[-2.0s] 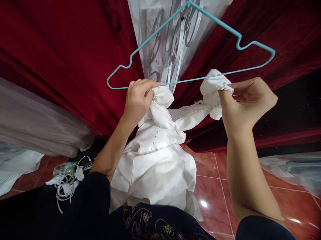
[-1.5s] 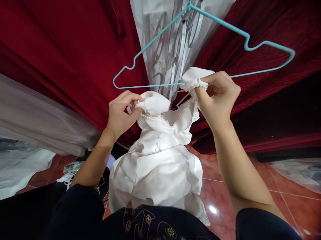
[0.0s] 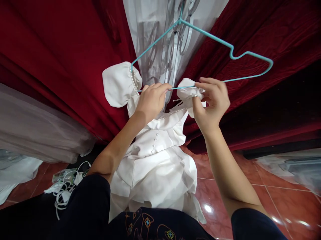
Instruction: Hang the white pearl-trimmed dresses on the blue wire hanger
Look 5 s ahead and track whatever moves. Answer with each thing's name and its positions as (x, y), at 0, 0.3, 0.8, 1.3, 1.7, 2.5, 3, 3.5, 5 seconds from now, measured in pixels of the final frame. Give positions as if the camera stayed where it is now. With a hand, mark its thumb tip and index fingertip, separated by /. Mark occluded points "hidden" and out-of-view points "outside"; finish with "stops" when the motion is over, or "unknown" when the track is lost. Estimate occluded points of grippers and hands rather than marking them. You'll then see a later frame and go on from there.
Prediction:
blue wire hanger: (185, 57) (181, 57) (178, 57) (174, 57) (177, 57) (177, 57) (175, 59) (179, 56) (186, 57)
left hand: (162, 91)/(171, 92) (160, 93)/(169, 95) (157, 93)/(165, 96) (156, 93)/(164, 96) (159, 95)/(166, 97) (100, 70)/(107, 69) (147, 109)/(155, 112) (145, 97)/(154, 95) (141, 94)/(150, 92)
right hand: (198, 97)/(195, 87) (265, 79)/(279, 72) (254, 60)/(251, 59) unknown

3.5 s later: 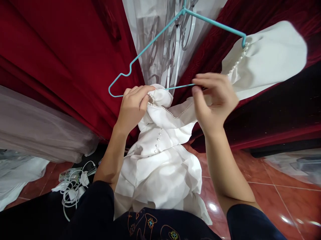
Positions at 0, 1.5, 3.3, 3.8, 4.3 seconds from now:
blue wire hanger: (181, 52) (189, 53) (183, 54) (176, 53) (179, 52)
left hand: (146, 96)/(155, 95) (142, 93)/(151, 92) (156, 91)/(170, 92) stops
right hand: (197, 89)/(195, 83) (205, 89)/(197, 89) (241, 90)/(258, 83) (259, 58)/(269, 34) unknown

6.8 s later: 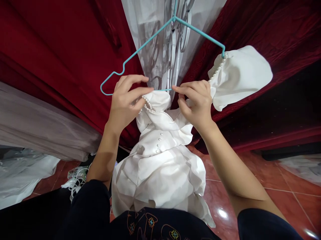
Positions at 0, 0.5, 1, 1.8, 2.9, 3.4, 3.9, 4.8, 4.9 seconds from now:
blue wire hanger: (171, 57) (175, 55) (179, 55) (184, 54) (184, 55) (177, 56) (177, 56) (172, 56) (173, 56)
left hand: (140, 97)/(153, 91) (146, 98)/(159, 90) (142, 99)/(156, 92) (137, 113)/(142, 107) (167, 92)/(179, 93) (161, 93)/(174, 93) (162, 93)/(174, 94) (158, 95)/(171, 97) (159, 95)/(172, 96)
right hand: (182, 96)/(173, 90) (212, 68)/(227, 45) (256, 78)/(254, 72) (197, 84)/(194, 89) (195, 90)/(190, 91) (281, 64)/(298, 55) unknown

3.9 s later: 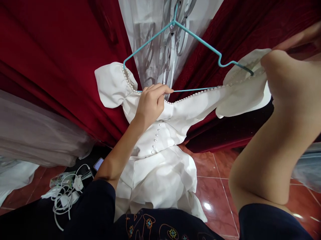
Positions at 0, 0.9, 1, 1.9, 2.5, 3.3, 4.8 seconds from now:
left hand: (159, 94)/(172, 96) (156, 96)/(168, 98) (157, 96)/(169, 98) (126, 79)/(127, 65) (105, 61)/(103, 70) (133, 104)/(141, 102) (139, 95)/(143, 95)

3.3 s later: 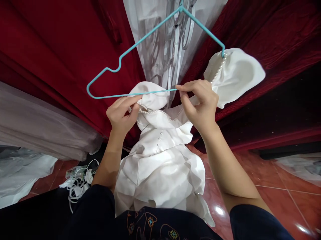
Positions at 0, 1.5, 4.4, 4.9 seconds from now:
left hand: (136, 102)/(143, 100) (142, 93)/(146, 92) (161, 90)/(174, 91) (157, 90)/(172, 90)
right hand: (183, 92)/(176, 91) (233, 93)/(224, 88) unknown

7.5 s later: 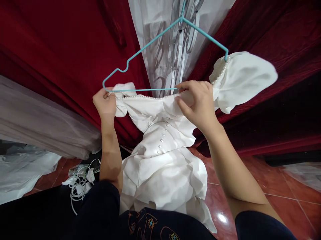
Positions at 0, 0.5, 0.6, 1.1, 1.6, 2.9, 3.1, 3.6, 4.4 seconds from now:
blue wire hanger: (177, 57) (175, 57) (176, 57) (175, 57) (180, 55) (188, 56) (191, 56) (192, 55) (189, 57)
left hand: (112, 94)/(114, 90) (140, 93)/(150, 91) (140, 88)/(149, 85) (139, 95)/(148, 94) (139, 94)/(147, 94) (93, 38)/(102, 50) (127, 43)/(131, 44) (141, 71)/(136, 71) (124, 71)/(128, 73)
right hand: (177, 99)/(175, 92) (181, 96)/(176, 93) (181, 98)/(177, 93) (229, 71)/(229, 53) (250, 90)/(244, 84) (205, 90)/(198, 90) stops

